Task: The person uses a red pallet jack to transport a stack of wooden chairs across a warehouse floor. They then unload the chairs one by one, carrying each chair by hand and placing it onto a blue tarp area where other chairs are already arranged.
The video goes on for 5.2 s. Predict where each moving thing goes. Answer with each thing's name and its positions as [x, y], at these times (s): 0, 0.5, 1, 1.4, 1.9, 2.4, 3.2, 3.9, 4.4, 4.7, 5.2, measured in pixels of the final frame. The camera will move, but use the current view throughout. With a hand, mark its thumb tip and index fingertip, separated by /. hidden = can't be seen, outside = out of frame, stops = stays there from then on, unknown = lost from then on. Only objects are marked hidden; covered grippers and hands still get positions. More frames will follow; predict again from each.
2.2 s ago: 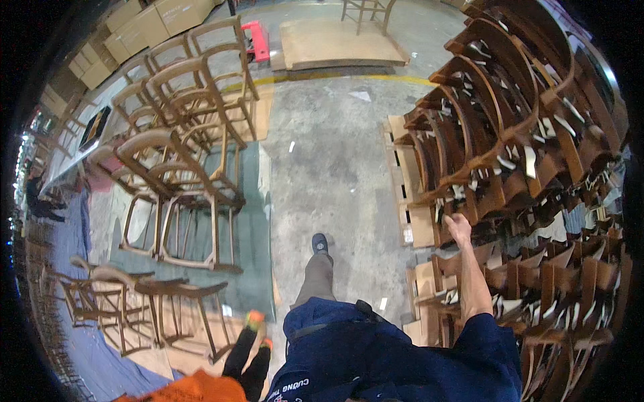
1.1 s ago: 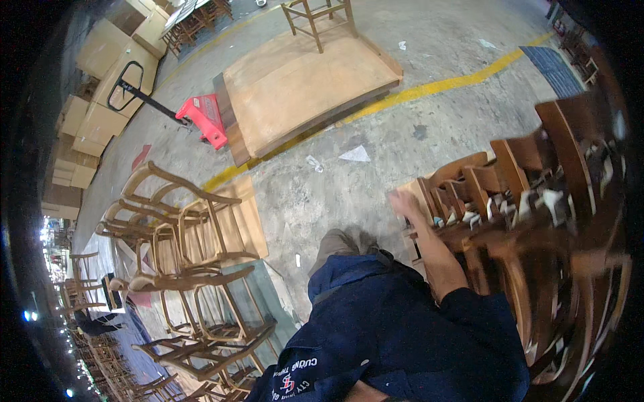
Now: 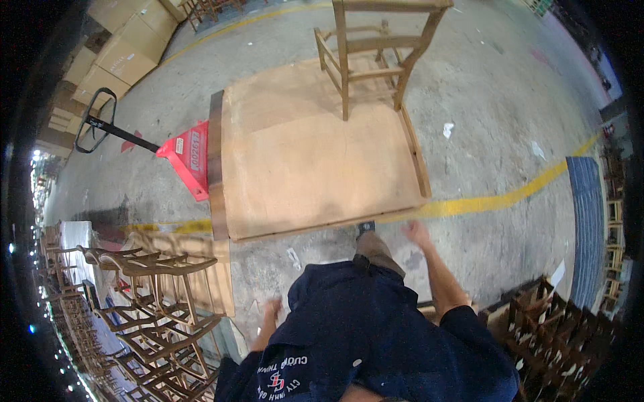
wooden ladder-back chair frame: [368, 52] [366, 37] [370, 40] [373, 40] [319, 57] [323, 66] [367, 97] [402, 127] [343, 164] [301, 268] [262, 383]
left hand: [282, 289]/[282, 294] [323, 309]/[325, 308] [331, 303]/[330, 305] [267, 224]/[264, 227] [311, 76]/[316, 81] [348, 73]/[368, 84] [330, 131]/[324, 134] [305, 157]/[305, 164] [265, 270]/[268, 280] [326, 380]/[334, 381] outside
right hand: [401, 229]/[408, 227] [340, 3]/outside [351, 38]/[365, 25] [348, 88]/[349, 77] [333, 133]/[329, 127] [354, 163]/[346, 150] [440, 65]/[458, 60] [515, 126]/[522, 129] [481, 110]/[480, 111] [395, 81]/[392, 77] [197, 238]/[197, 223]

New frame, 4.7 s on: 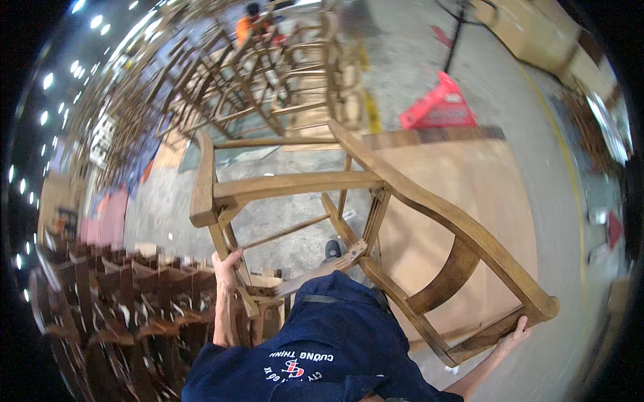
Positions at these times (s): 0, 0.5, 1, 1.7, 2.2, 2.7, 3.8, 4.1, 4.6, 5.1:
wooden ladder-back chair frame: [370, 233] [160, 152] [172, 94] [152, 89] [123, 107] [113, 115] [88, 131] [86, 124] [80, 126] [80, 141]
left hand: [239, 248]/[237, 256] [175, 247]/[177, 251] [167, 220]/[168, 224] [148, 189]/[152, 190] [121, 185]/[122, 186] [107, 172]/[108, 173] [91, 175]/[92, 176] [90, 164]/[90, 165] [89, 158]/[89, 159] [100, 165]/[100, 166]
right hand: [523, 319]/[524, 314] [401, 126]/[411, 125] [284, 51]/[290, 49] [195, 53]/[201, 51] [148, 79]/[152, 75] [122, 97]/[127, 94] [113, 105]/[116, 102] [112, 100]/[115, 98] [107, 100]/[109, 99] [98, 116]/[100, 114]

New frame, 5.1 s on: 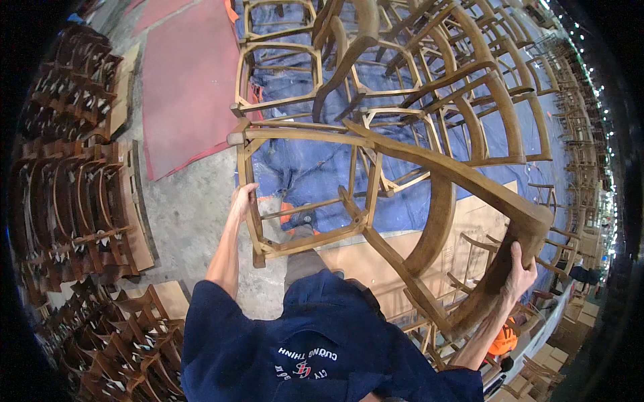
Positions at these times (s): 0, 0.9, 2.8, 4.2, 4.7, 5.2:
wooden ladder-back chair frame: [380, 196] [313, 88] outside hidden hidden hidden
left hand: [256, 185]/[252, 191] [266, 164]/[258, 166] [348, 341]/[349, 338] [302, 359]/[305, 356] outside outside
right hand: [517, 245]/[521, 243] [429, 134]/[443, 140] unknown

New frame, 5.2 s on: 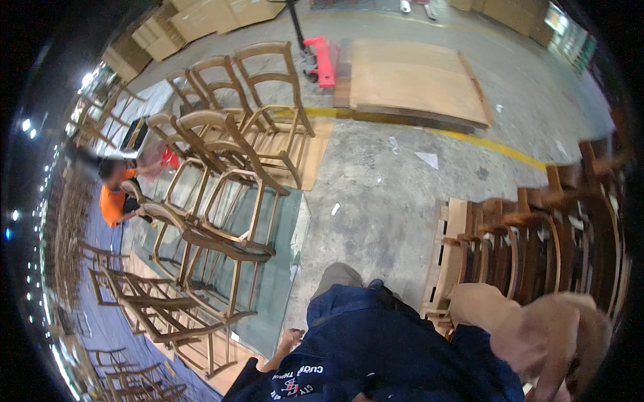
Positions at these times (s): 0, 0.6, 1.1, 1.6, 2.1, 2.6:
left hand: [305, 330]/[307, 330] [318, 159]/[316, 164] [341, 100]/[338, 104] [370, 87]/[367, 90] [309, 55]/[306, 59] [287, 76]/[284, 81]
right hand: outside [411, 174]/[419, 175] [401, 130]/[403, 136] [418, 64]/[418, 65] [357, 44]/[360, 48] outside

